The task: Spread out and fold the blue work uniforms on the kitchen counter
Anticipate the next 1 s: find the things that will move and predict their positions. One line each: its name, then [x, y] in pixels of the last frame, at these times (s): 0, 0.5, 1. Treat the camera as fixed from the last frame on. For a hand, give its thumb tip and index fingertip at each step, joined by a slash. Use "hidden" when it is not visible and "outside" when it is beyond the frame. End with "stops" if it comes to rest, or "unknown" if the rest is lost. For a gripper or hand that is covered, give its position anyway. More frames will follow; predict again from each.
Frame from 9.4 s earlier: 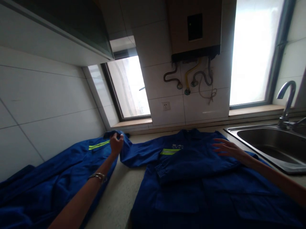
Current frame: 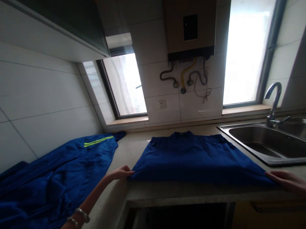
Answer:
left hand: [134, 173]/[125, 177] [146, 149]/[145, 154] [147, 152]/[146, 149]

